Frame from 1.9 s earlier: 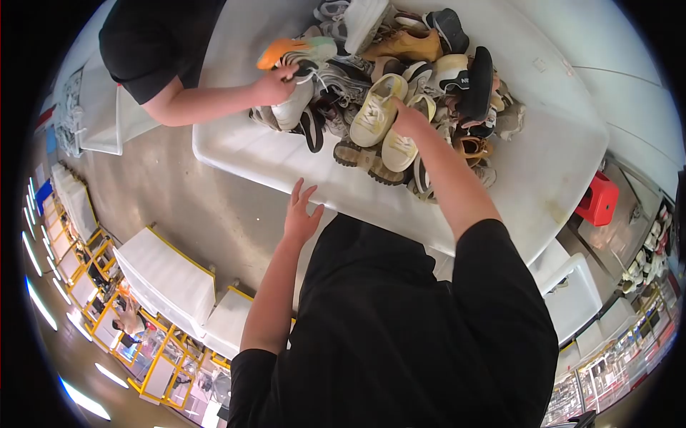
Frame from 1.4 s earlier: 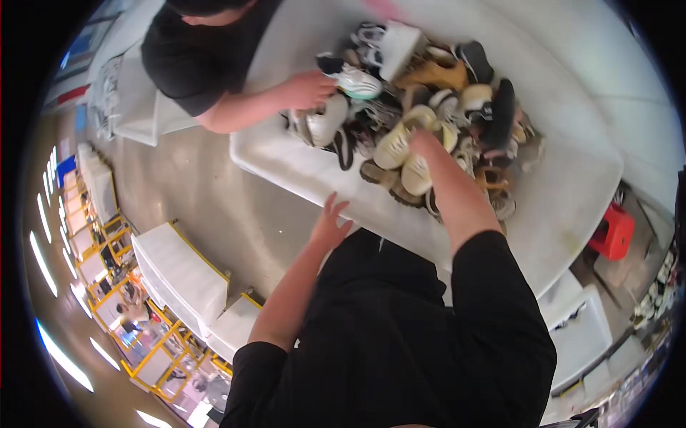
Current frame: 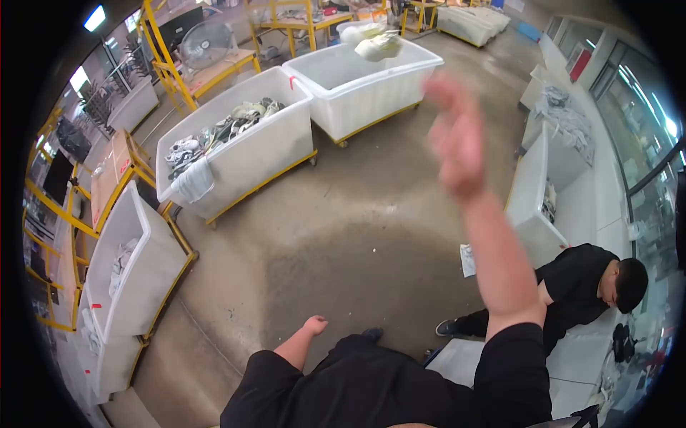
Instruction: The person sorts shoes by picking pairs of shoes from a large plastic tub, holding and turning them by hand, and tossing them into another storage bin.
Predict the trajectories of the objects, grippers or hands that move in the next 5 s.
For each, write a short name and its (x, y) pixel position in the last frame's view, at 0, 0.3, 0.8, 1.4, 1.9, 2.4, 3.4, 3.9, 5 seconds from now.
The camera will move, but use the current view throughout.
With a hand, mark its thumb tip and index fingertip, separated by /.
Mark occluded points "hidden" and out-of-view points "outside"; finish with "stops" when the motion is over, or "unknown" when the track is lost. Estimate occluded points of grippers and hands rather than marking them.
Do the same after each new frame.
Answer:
pair of pale yellow sneakers: (371, 41) (356, 77) hidden hidden hidden hidden hidden hidden hidden
pair of silver sneakers with black lining: (462, 396) (462, 396) (462, 396) (462, 396) (461, 390) (458, 393) (446, 417) (448, 413) (522, 348)
left hand: (328, 322)/(324, 318) (338, 318)/(333, 314) (433, 306)/(430, 302) (489, 373)/(488, 358) (487, 371)/(487, 358) (487, 371)/(487, 357) (461, 417)/(469, 408) (467, 406)/(470, 403) (508, 380)/(520, 348)
right hand: (429, 132)/(439, 83) (425, 325)/(428, 312) outside outside (474, 399)/(477, 401) (474, 399)/(475, 401) outside outside (518, 393)/(541, 387)

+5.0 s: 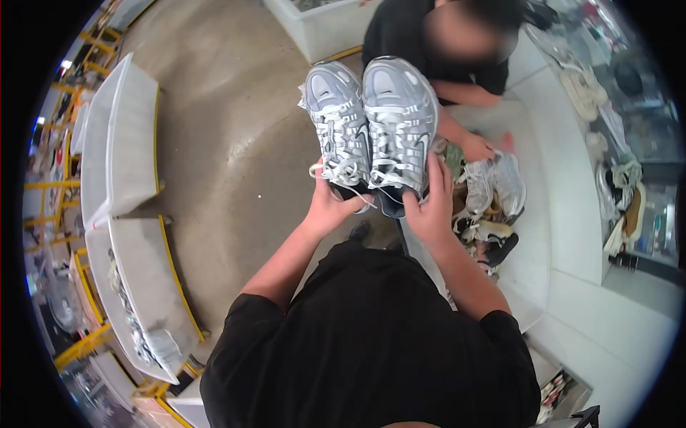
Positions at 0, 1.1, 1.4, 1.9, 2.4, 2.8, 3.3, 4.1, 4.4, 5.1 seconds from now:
pair of silver sneakers with black lining: (371, 131) (87, 303) hidden hidden hidden hidden hidden hidden hidden hidden
pair of light grey and white running shoes: (494, 186) (494, 186) (494, 186) (494, 186) (499, 204) (473, 198) (364, 174) (324, 176) (317, 178) (119, 289)
left hand: (370, 197)/(337, 150) (123, 318)/(136, 303) (278, 221)/(274, 222) (473, 190)/(462, 192) (491, 210)/(487, 205) (469, 221)/(458, 193) (338, 177)/(350, 168) (303, 173)/(315, 160) (302, 172)/(322, 167) (124, 313)/(124, 288)
right hand: (411, 190)/(432, 151) (351, 240)/(346, 229) (403, 247)/(401, 237) (551, 200)/(562, 196) (533, 228)/(533, 213) (505, 243)/(516, 216) (392, 223)/(399, 182) (332, 246)/(332, 200) (331, 231)/(328, 189) (360, 244)/(353, 231)

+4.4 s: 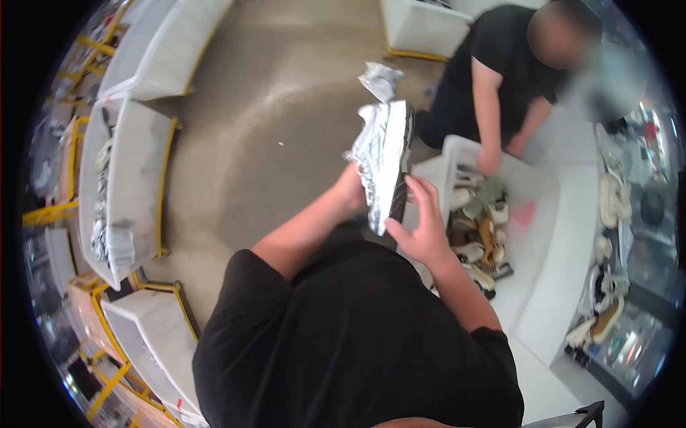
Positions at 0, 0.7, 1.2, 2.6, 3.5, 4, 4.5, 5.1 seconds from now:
pair of light grey and white running shoes: (383, 160) (101, 179) hidden hidden hidden hidden hidden hidden
pair of chunky white sneakers with navy trim: hidden hidden hidden (432, 254) (438, 255) (437, 253) (449, 258) (447, 261)
left hand: (376, 148)/(397, 154) (98, 206)/(109, 178) (290, 192)/(285, 194) (466, 209)/(461, 207) (465, 210)/(461, 210) (465, 210)/(460, 212) (468, 215)/(462, 212) (438, 244)/(441, 230)
right hand: (390, 220)/(409, 180) (389, 241)/(389, 225) (409, 255)/(413, 242) (432, 259)/(437, 256) (440, 242)/(447, 243) (443, 241)/(443, 258) (457, 253)/(452, 253) (442, 281)/(447, 275)

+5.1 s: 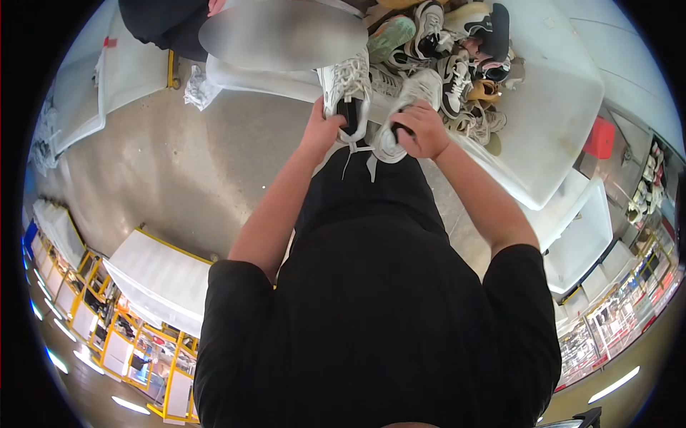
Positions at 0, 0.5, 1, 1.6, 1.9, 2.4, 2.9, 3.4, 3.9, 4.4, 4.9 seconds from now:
pair of chunky white sneakers with navy trim: (377, 107) (372, 104) (259, 152) (229, 283) (255, 344) (281, 218) (273, 318) (239, 383) hidden hidden hidden
left hand: (344, 118)/(332, 96) (337, 111)/(326, 93) (219, 185)/(254, 137) (257, 282)/(224, 254) (328, 327)/(240, 342) (302, 223)/(297, 224) (273, 328)/(264, 313) (243, 318)/(247, 307) (106, 406)/(80, 368) unknown
right hand: (399, 135)/(392, 126) (413, 131)/(417, 116) (385, 154)/(369, 116) (354, 260)/(307, 177) (340, 278)/(289, 256) (335, 236)/(286, 242) (320, 249)/(302, 249) (306, 228)/(290, 226) (391, 83)/(382, 75) (491, 27)/(484, 18) outside

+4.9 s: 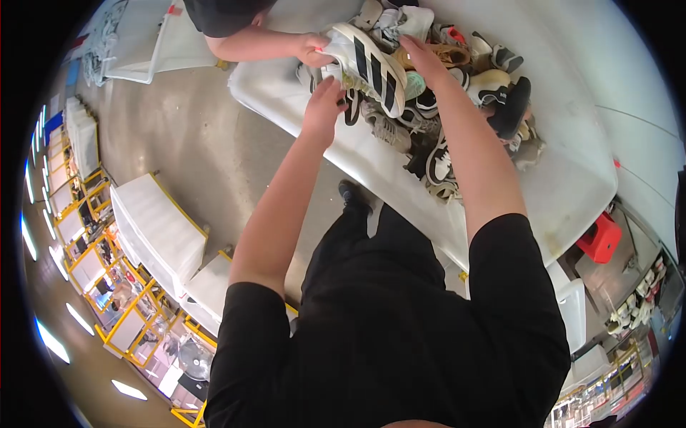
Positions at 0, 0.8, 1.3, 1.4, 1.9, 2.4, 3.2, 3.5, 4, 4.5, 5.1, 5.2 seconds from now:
pair of white sneakers with black stripes: (367, 68) (289, 210) (248, 276) (218, 309) hidden hidden hidden hidden hidden hidden hidden hidden
mint green and orange sneaker: (412, 85) (412, 85) (412, 85) (412, 85) (412, 85) (412, 85) (393, 92) (384, 106) (380, 120) (383, 129) stops
pair of pink and orange sneakers: hidden hidden hidden hidden hidden hidden hidden hidden (364, 55) (367, 38) (367, 85) (371, 97)
left hand: (336, 82)/(335, 77) (249, 228)/(256, 215) (238, 299)/(240, 296) (216, 328)/(218, 322) (216, 318)/(220, 312) (281, 214)/(282, 203) (286, 111)/(270, 121) (285, 112)/(268, 121) (285, 108)/(267, 118) (281, 107)/(263, 115) (283, 121)/(270, 126) (275, 132)/(266, 134)
right hand: (401, 38)/(399, 36) (306, 224)/(300, 218) (284, 241)/(292, 239) (275, 243)/(283, 241) (269, 252)/(272, 245) (353, 234)/(358, 226) (414, 75)/(421, 71) (390, 87)/(405, 87) (373, 129)/(382, 127) (320, 65)/(315, 45) (329, 94)/(338, 81) (335, 108)/(345, 96)

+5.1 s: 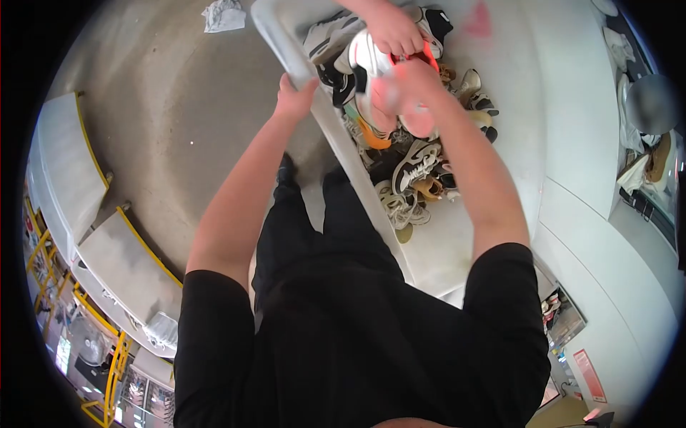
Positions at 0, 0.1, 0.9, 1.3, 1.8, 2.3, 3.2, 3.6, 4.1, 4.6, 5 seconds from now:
pair of pink and orange sneakers: (397, 86) (401, 100) (375, 171) (364, 161) (307, 151) (195, 155) (134, 191) (134, 201) (134, 216) (139, 199) (179, 159)
left hand: (314, 80)/(282, 76) (307, 87)/(278, 84) (344, 184)/(341, 155) (301, 180)/(312, 166) (208, 294)/(188, 246) (158, 303)/(108, 276) unknown
right hand: (388, 82)/(397, 75) (396, 101)/(404, 94) (389, 216)/(414, 200) (398, 228)/(402, 213) (344, 333)/(434, 282) (173, 325)/(172, 317) (119, 373)/(81, 381) unknown

